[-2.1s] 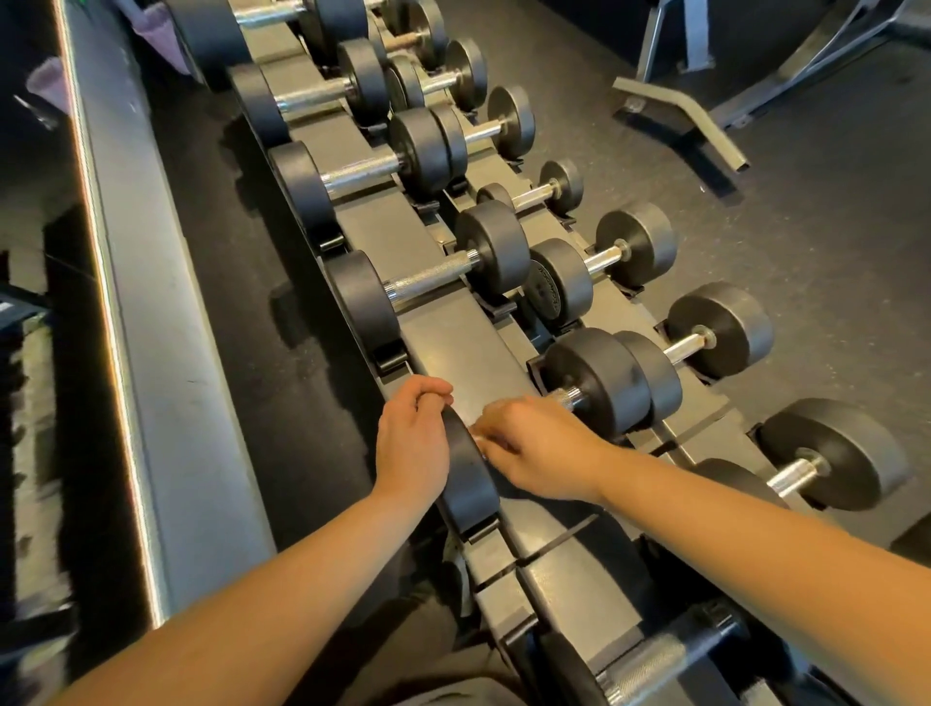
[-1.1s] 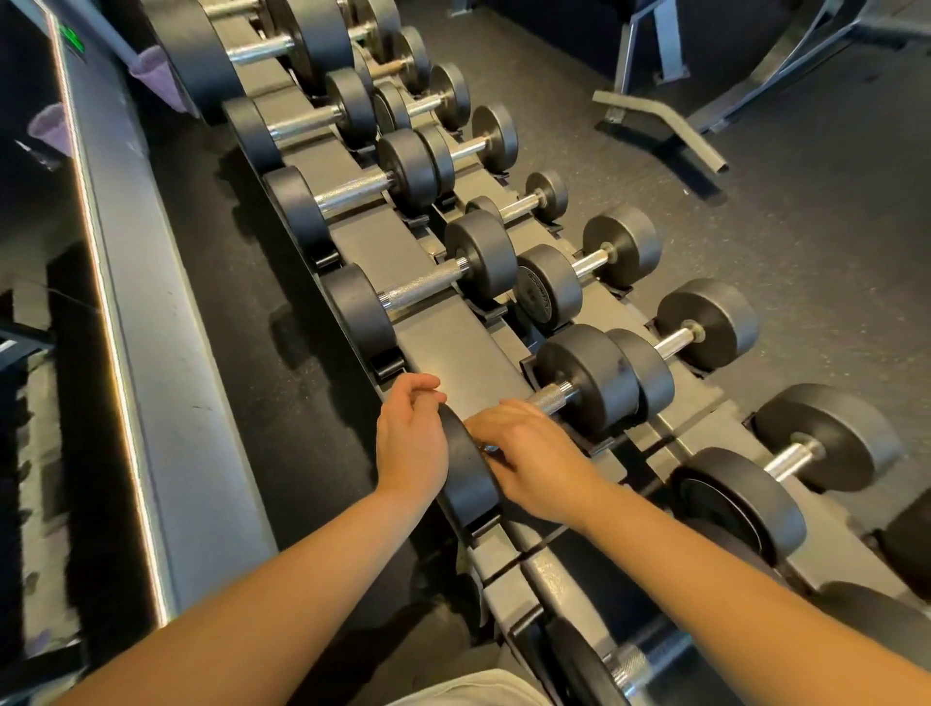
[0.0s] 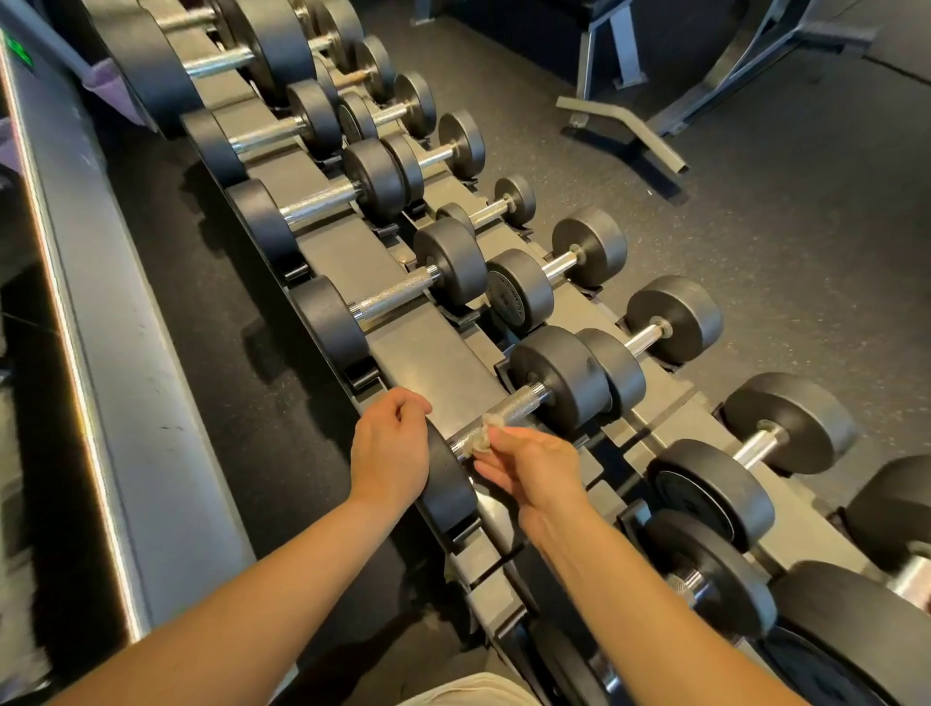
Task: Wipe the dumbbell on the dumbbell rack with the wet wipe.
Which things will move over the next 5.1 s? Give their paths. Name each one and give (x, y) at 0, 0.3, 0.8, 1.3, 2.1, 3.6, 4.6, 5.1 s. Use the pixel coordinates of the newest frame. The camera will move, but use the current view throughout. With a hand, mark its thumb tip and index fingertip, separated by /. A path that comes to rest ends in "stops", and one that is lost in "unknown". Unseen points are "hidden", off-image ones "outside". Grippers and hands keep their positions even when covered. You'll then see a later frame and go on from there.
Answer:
small crumpled white wet wipe: (484, 432) (524, 386) hidden hidden hidden (402, 247) (432, 272) (431, 272)
left hand: (412, 404)/(432, 412) (516, 408)/(531, 381) (525, 375)/(521, 398) (535, 386)/(526, 400) (509, 439)/(514, 433) (389, 241)/(395, 235) (416, 282)/(426, 282) (433, 262)/(427, 282)
right hand: (486, 438)/(485, 435) (519, 416)/(499, 391) (622, 327)/(609, 323) (561, 330)/(540, 326) (565, 328)/(541, 322) (493, 243)/(483, 233) (462, 214)/(449, 221) (465, 214)/(450, 225)

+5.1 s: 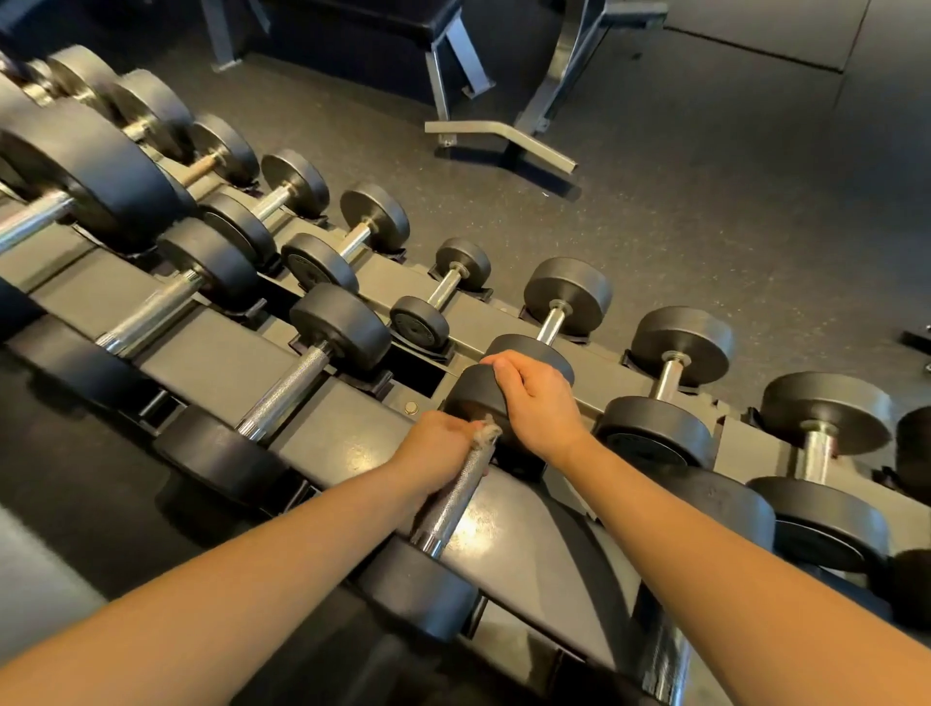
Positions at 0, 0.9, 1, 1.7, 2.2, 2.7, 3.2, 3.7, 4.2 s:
small crumpled white wet wipe: (486, 435) (459, 420) (461, 423) hidden hidden (421, 532) (425, 533) (429, 534) (433, 529)
left hand: (481, 421)/(487, 451) (476, 435)/(483, 456) (460, 429)/(450, 450) (405, 469)/(417, 459) (361, 510)/(388, 514) (357, 513)/(383, 508) (353, 516)/(370, 503) (357, 514)/(376, 506) (363, 513)/(376, 503)
right hand: (505, 355)/(482, 368) (501, 356)/(482, 372) (497, 359)/(484, 377) (472, 457)/(470, 436) (450, 496)/(456, 488) (426, 531)/(437, 526) (413, 530)/(442, 541) (453, 553)/(461, 573) (464, 550)/(450, 536)

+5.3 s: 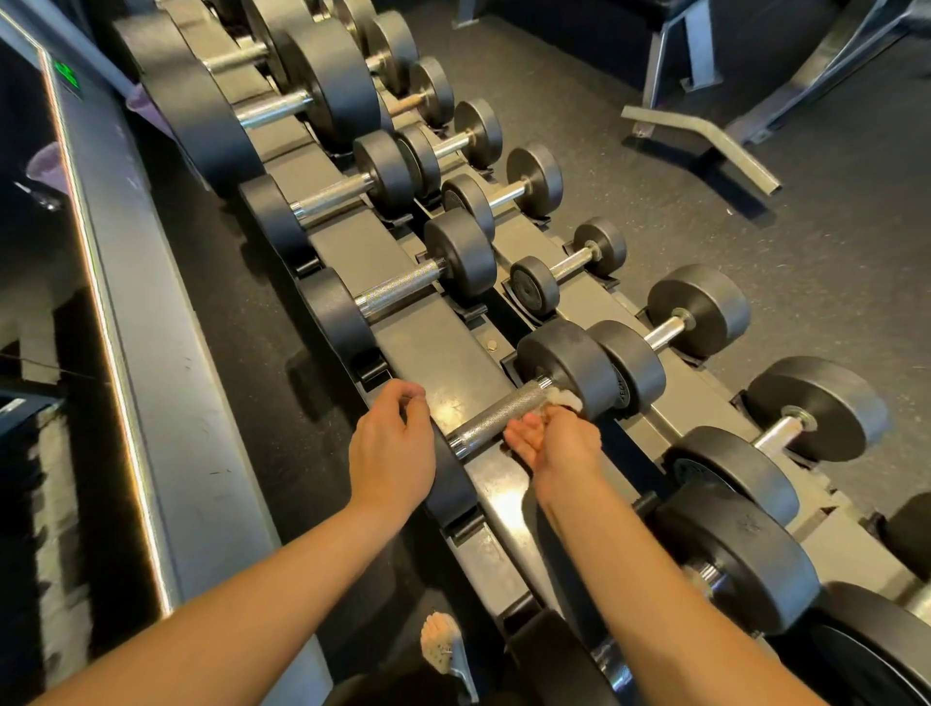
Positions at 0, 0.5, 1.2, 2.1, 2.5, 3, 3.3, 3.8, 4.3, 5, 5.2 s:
small crumpled white wet wipe: (561, 400) (521, 431) (561, 411) (527, 423) (529, 421) (509, 434) (497, 443) (476, 457) (546, 398) (516, 422) (544, 406)
right hand: (540, 409)/(525, 417) (542, 416)/(517, 433) (549, 415)/(537, 415) (533, 417)/(532, 414) (516, 424)/(504, 448) (464, 458)/(486, 489) (446, 414)/(468, 424) (478, 448)/(474, 470) (546, 395)/(536, 400) (509, 416)/(487, 420) (545, 414)/(524, 414)

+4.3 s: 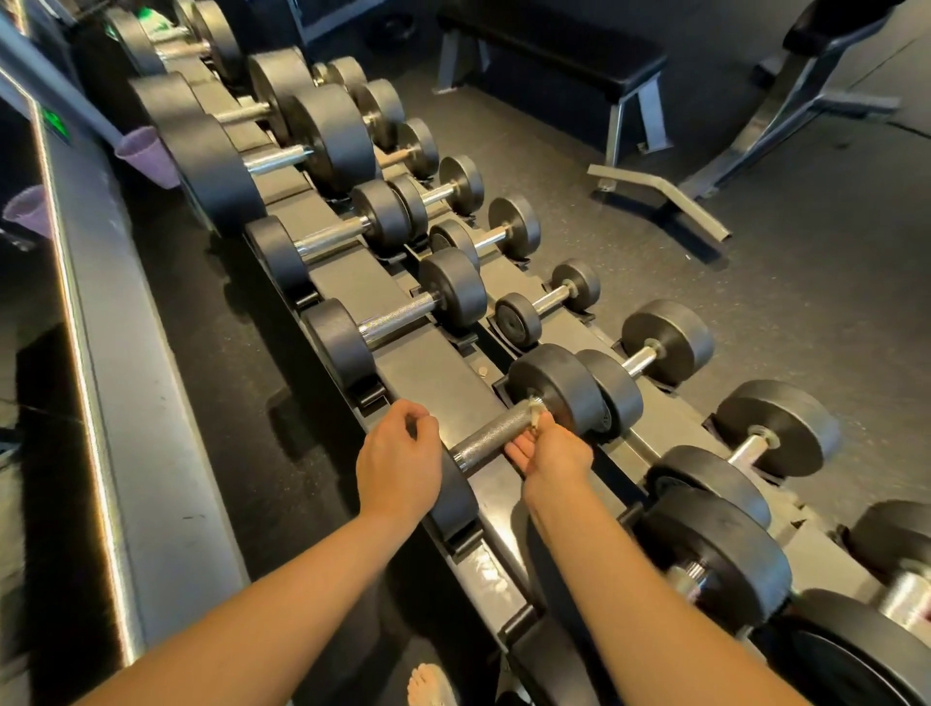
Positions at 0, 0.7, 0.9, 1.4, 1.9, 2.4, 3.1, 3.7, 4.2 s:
small crumpled white wet wipe: (537, 416) (510, 439) (535, 423) (476, 473) (448, 408) (363, 277) (436, 302) hidden hidden
left hand: (424, 412)/(433, 419) (423, 411)/(434, 421) (424, 412)/(434, 420) (434, 411)/(441, 430) (448, 392)/(457, 384) (370, 270)/(369, 262) (429, 295)/(428, 303) (440, 288)/(436, 295) (422, 306)/(433, 321)
right hand: (536, 413)/(528, 418) (503, 434)/(482, 438) (536, 431)/(517, 432) (483, 455)/(485, 492) (450, 392)/(459, 397) (441, 312)/(435, 299) (466, 266)/(476, 255) stops

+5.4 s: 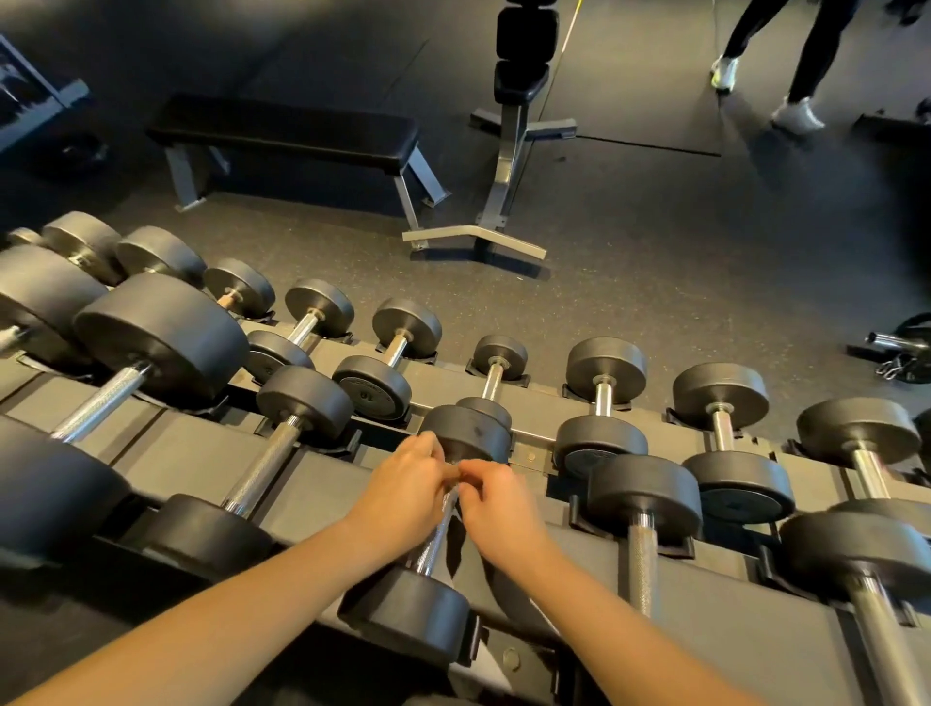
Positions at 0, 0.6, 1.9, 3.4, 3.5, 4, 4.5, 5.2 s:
small crumpled white wet wipe: hidden (449, 479) (450, 496) (445, 463) (450, 465) (407, 548) (451, 516) (447, 512)
left hand: (454, 482)/(464, 480) (452, 468)/(446, 471) (451, 429)/(446, 398) (444, 449)/(446, 447) (450, 459)/(454, 457) (409, 524)/(394, 546) (456, 505)/(431, 517) (457, 503)/(431, 516)
right hand: (463, 481)/(446, 489) (457, 468)/(450, 476) (445, 495)/(440, 538) (474, 398)/(483, 419) (460, 393)/(458, 386) (447, 405)/(438, 404) stops

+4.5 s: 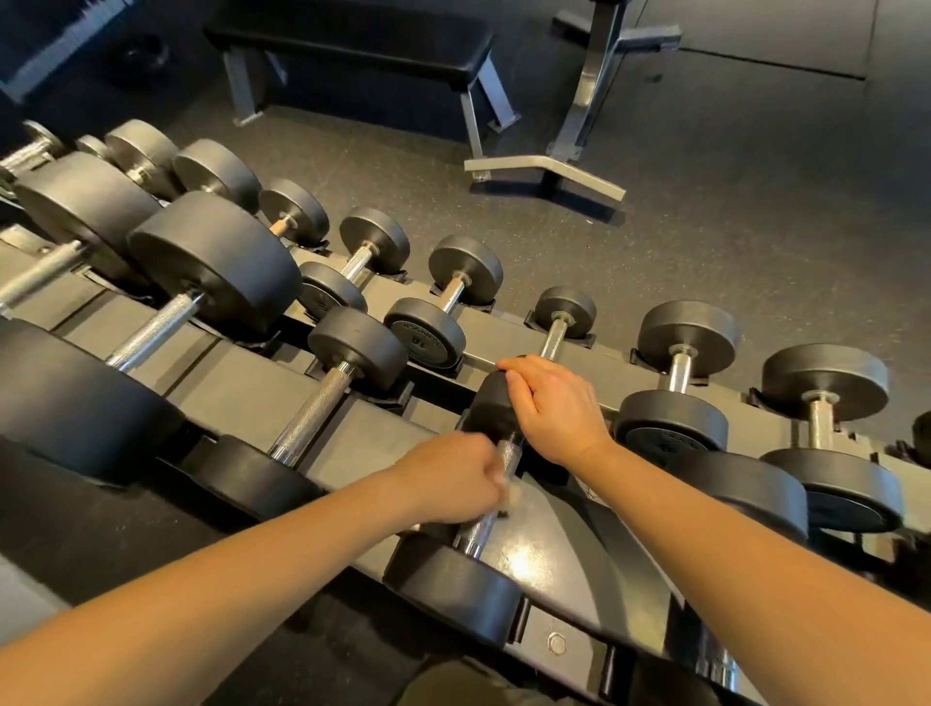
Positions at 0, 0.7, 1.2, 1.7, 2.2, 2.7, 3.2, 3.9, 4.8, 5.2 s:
small crumpled white wet wipe: (508, 495) (503, 489) (492, 465) (478, 484) (486, 461) hidden hidden hidden (474, 535) (484, 526)
left hand: (513, 483)/(485, 493) (514, 480)/(485, 491) (492, 444)/(485, 453) (482, 473)/(484, 493) (482, 466)/(481, 490) (461, 522)/(443, 529) (430, 521)/(439, 509) (382, 549)/(402, 522) stops
right hand: (512, 369)/(500, 365) (512, 370)/(500, 364) (512, 370)/(500, 364) (513, 369)/(501, 365) (513, 368)/(500, 362) (504, 384)/(498, 368) (449, 531)/(438, 517) (439, 528)/(454, 546) (484, 549)/(482, 562) (485, 547)/(474, 537)

